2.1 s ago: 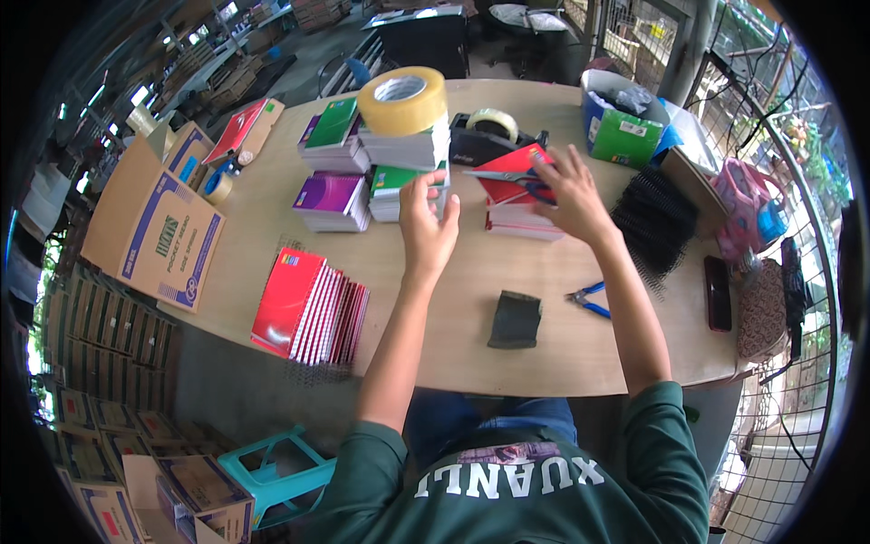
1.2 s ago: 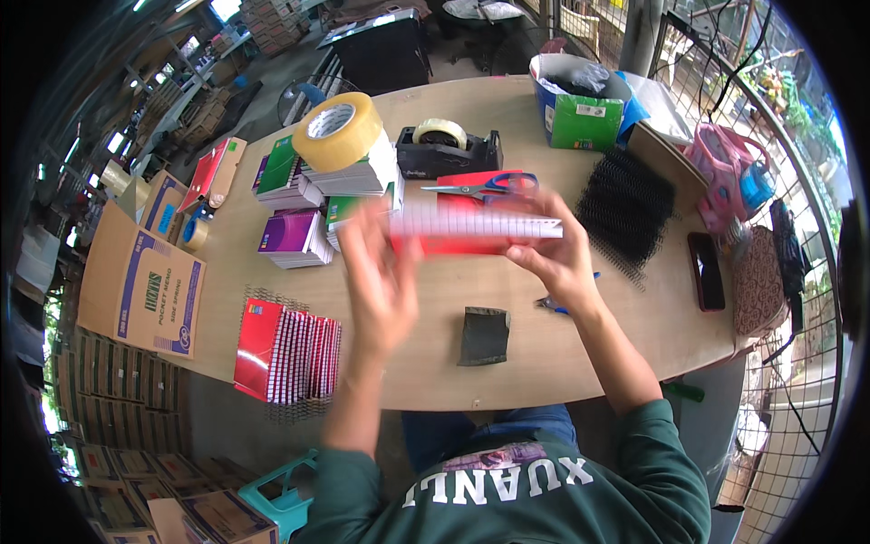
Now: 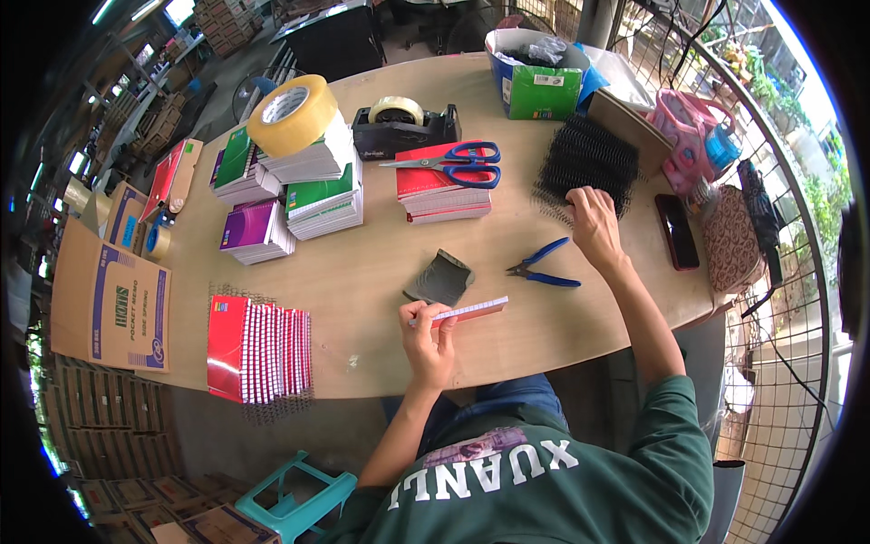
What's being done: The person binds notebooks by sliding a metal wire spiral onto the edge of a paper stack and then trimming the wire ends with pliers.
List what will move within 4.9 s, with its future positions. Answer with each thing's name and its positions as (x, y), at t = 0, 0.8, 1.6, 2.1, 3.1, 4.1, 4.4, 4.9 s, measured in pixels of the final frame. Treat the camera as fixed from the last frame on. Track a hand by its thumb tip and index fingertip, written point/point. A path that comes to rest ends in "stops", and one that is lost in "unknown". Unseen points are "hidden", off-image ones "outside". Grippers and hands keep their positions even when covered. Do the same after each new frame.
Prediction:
dark green curved rubber pad: (439, 279) (439, 279) (435, 286) (516, 295) (501, 294) (462, 291) (455, 297) (455, 297)
blue-handled cutting pliers: (538, 267) (538, 267) (538, 267) (538, 267) (538, 267) (538, 267) (535, 267) (468, 275)
red pocket notebook: (462, 313) (450, 317) (449, 329) (450, 319) (466, 322) (465, 325) (466, 333) (466, 340)
black wire spiral: (560, 212) (530, 296) (522, 314) (531, 332) (527, 324) (481, 319) stops
left hand: (461, 316)/(444, 307) (453, 315)/(434, 313) (460, 334)/(427, 326) (463, 321)/(421, 308) (474, 324)/(436, 310) (431, 315)/(401, 288) (429, 318)/(396, 282) (437, 318)/(394, 274)
right hand: (575, 207)/(569, 196) (517, 307)/(505, 295) (431, 282)/(448, 244) (506, 306)/(489, 307) (497, 287)/(480, 296) (475, 286)/(467, 258) (546, 279)/(546, 241) (493, 294)/(461, 276)

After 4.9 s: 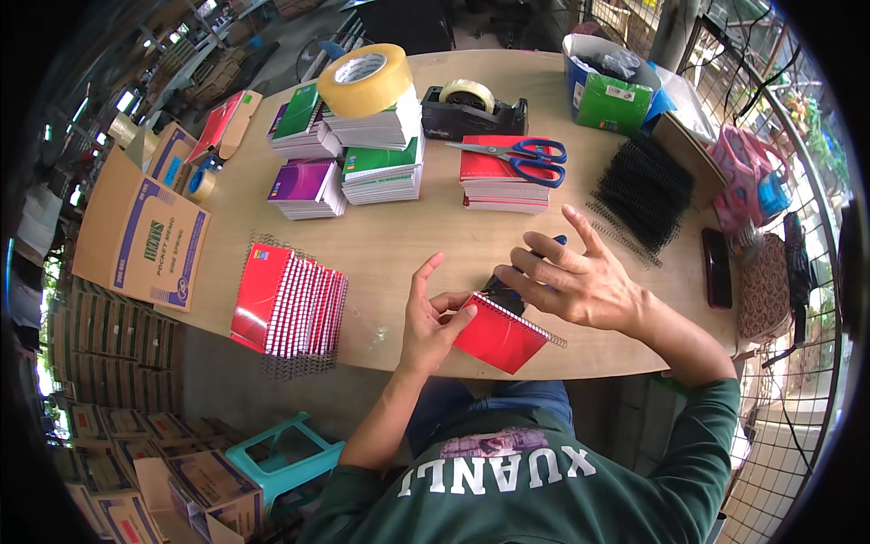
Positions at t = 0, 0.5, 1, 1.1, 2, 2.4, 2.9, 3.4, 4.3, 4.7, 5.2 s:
blue-handled cutting pliers: (527, 268) (551, 267) (593, 273) (588, 273) (596, 266) stops
blue-handled scissors: (517, 158) (517, 158) (517, 158) (517, 158) (513, 158) (597, 244) (572, 183) (571, 191) stops
red pocket notebook: (499, 335) (468, 312) (261, 294) stops
red pocket notebook: (498, 159) (498, 159) (498, 159) (498, 159) (498, 159) (507, 161) (507, 115) (475, 320) stops
black wire spiral: (521, 318) (463, 274) (235, 276) stops
black wire spiral: hidden hidden hidden hidden hidden hidden hidden (608, 221) (559, 309) (566, 306) (555, 319)
left hand: (476, 308)/(441, 256) (421, 313)/(404, 276) (234, 325)/(224, 309) (237, 324)/(228, 308) (514, 121)/(527, 114) (526, 170)/(553, 167) (473, 104)/(489, 65) (440, 321)/(446, 313) (483, 318)/(457, 311) (483, 320)/(458, 313) (492, 327)/(448, 310)
right hand: (536, 294)/(511, 270) (561, 281)/(559, 250) (601, 284)/(603, 257) (603, 282)/(606, 251) (525, 199)/(525, 144) (585, 272)/(609, 240) (555, 213)/(571, 160) (610, 222)/(612, 213) (538, 318)/(533, 307) (528, 321)/(527, 306) (507, 311)/(485, 275)

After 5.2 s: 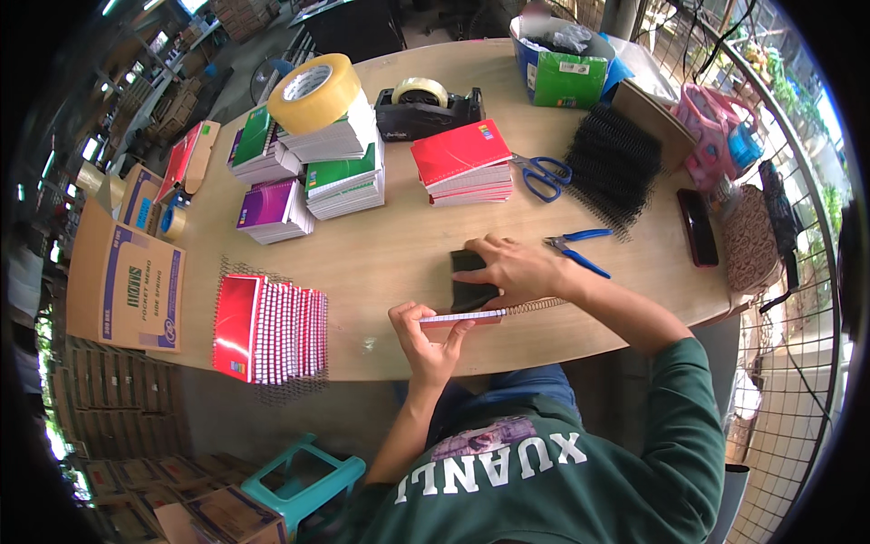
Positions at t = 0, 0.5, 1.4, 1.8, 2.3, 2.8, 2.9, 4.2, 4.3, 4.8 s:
dark green curved rubber pad: (472, 280) (522, 276) (498, 308) (483, 295) (460, 292) (460, 292) (460, 292) (454, 279) (436, 273) (431, 275)
blue-handled cutting pliers: (576, 248) (576, 248) (576, 248) (576, 248) (562, 249) (490, 265) (483, 266) (565, 250) stops
red pocket notebook: (461, 320) (468, 318) (484, 319) (489, 321) (480, 326) (480, 327) (483, 328) (234, 327) stops
black wire spiral: (540, 305) (544, 312) (538, 324) (510, 313) (493, 305) (493, 305) (497, 308) (234, 314) (216, 313) (216, 313)
left hand: (476, 322)/(430, 312) (483, 319)/(438, 306) (490, 319)/(454, 304) (453, 315)/(422, 288) (450, 316)/(411, 276) (452, 312)/(412, 269) (456, 313)/(416, 268) (261, 299)/(252, 268) (342, 301)/(338, 266) (491, 162)/(508, 147)
right hand: (490, 304)/(462, 271) (531, 291)/(510, 287) (507, 306)/(489, 294) (498, 295)/(488, 298) (558, 265)/(558, 224) (506, 284)/(482, 267) (495, 282)/(476, 275) (485, 309)/(458, 286) (465, 302)/(440, 279) (588, 213)/(591, 206)

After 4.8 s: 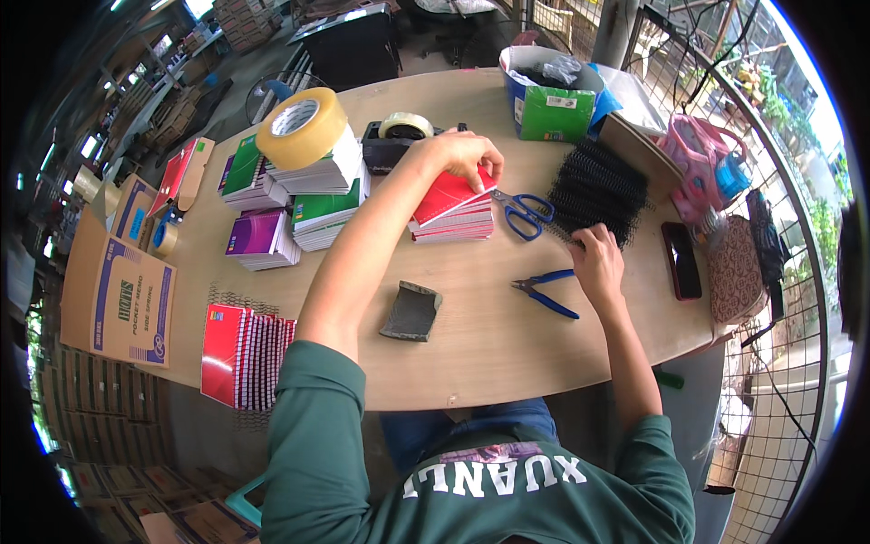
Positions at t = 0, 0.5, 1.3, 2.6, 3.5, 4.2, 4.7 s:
dark green curved rubber pad: (411, 311) (411, 311) (411, 311) (411, 311) (399, 310) (491, 324) (493, 327)
red pocket notebook: (453, 193) (445, 173) (445, 338) (440, 348) (442, 363) (458, 348) (457, 347)
black wire spiral: (568, 238) (581, 233) (528, 305) (525, 330) (521, 366) (519, 358) (515, 355)
left hand: (473, 197)/(491, 181) (462, 157)/(454, 134) (411, 335)/(423, 328) (438, 347)/(424, 344) (456, 368)/(418, 357) (467, 351)/(430, 339) (465, 348)/(428, 334)
right hand: (570, 247)/(573, 240) (587, 227)/(588, 211) (502, 312)/(492, 298) (491, 347)/(485, 329) (425, 323)/(376, 296) (498, 337)/(482, 328) (485, 334)/(473, 326)

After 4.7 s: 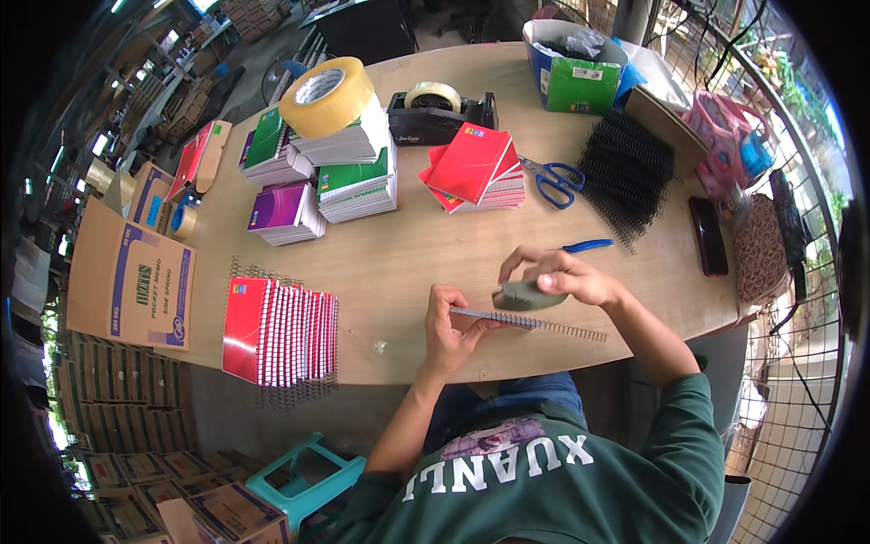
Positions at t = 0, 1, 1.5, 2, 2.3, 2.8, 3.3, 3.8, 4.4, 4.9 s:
dark green curved rubber pad: (529, 295) (494, 296) (445, 263) stops
blue-handled cutting pliers: (582, 248) (582, 248) (582, 248) (547, 264) (503, 258) (569, 234) (570, 263) (583, 252) stops
red pocket notebook: (491, 317) (502, 323) (495, 312) (497, 318) (497, 322) (322, 290) (254, 326) (241, 328) stops
red pocket notebook: (468, 162) (468, 162) (468, 162) (468, 162) (468, 162) (468, 162) (468, 162) (468, 162) (471, 162) (481, 173)
black wire spiral: (549, 326) (514, 328) (508, 295) (512, 298) (515, 302) (294, 263) (230, 311) stops
black wire spiral: hidden hidden hidden hidden hidden hidden hidden hidden (616, 210) (633, 229)
left hand: (499, 319)/(462, 304) (465, 302)/(441, 278) (457, 307)/(424, 268) (463, 303)/(418, 257) (468, 304)/(423, 256) (270, 335)/(245, 312) (225, 360)/(216, 344) (393, 249)/(380, 214) (487, 145)/(494, 126) (448, 175)/(452, 134)
right hand: (522, 302)/(508, 295) (498, 298)/(495, 293) (545, 277)/(544, 234) (552, 277)/(540, 242) (513, 283)/(488, 267) (571, 247)/(565, 214) (582, 273)/(578, 242) (486, 273)/(476, 249) (613, 211)/(614, 207) (631, 210)/(627, 200)

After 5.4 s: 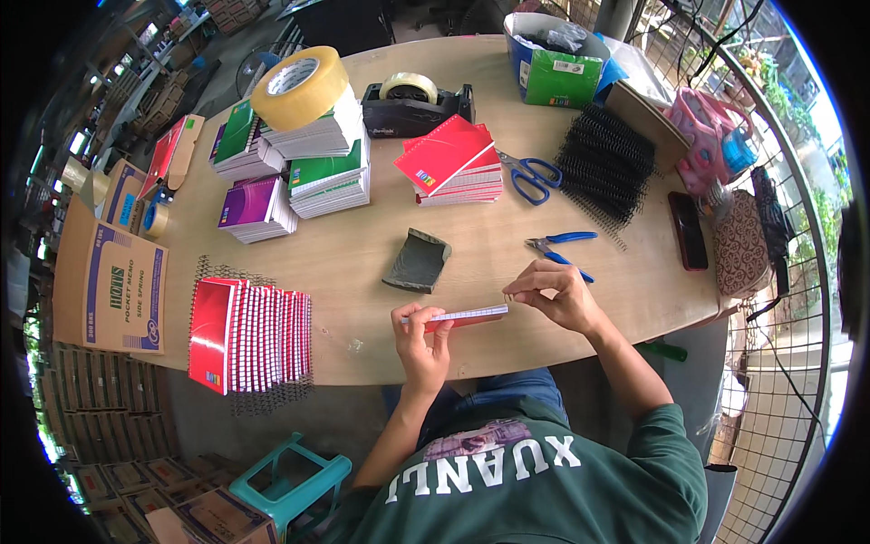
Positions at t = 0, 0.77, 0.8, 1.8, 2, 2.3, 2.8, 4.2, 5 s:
dark green curved rubber pad: (417, 261) (417, 261) (417, 261) (459, 265) (503, 277) (497, 294) (481, 302) (438, 302) (438, 302)
blue-handled cutting pliers: (559, 249) (559, 249) (559, 249) (559, 249) (559, 249) (559, 249) (559, 249) (557, 247) (453, 280)
red pocket notebook: (459, 318) (452, 315) (452, 314) (431, 321) (439, 315) (454, 316) (460, 322) (462, 316) (449, 335)
black wire spiral: (541, 292) (540, 300) (542, 298) (515, 305) (512, 328) (522, 321) (508, 329) (469, 290) (466, 317)
left hand: (454, 319)/(439, 310) (447, 313)/(431, 308) (446, 313)/(431, 308) (456, 325)/(406, 312) (459, 320)/(411, 304) (469, 320)/(424, 304) (473, 324)/(429, 305) (427, 310)/(383, 269) (418, 314)/(363, 266)
right hand: (517, 299)/(508, 290) (509, 315)/(498, 296) (508, 316)/(497, 294) (469, 289)/(454, 269) (506, 303)/(487, 290) (514, 306)/(491, 288) (488, 311)/(470, 291) (558, 261)/(561, 230) (473, 290)/(449, 280)

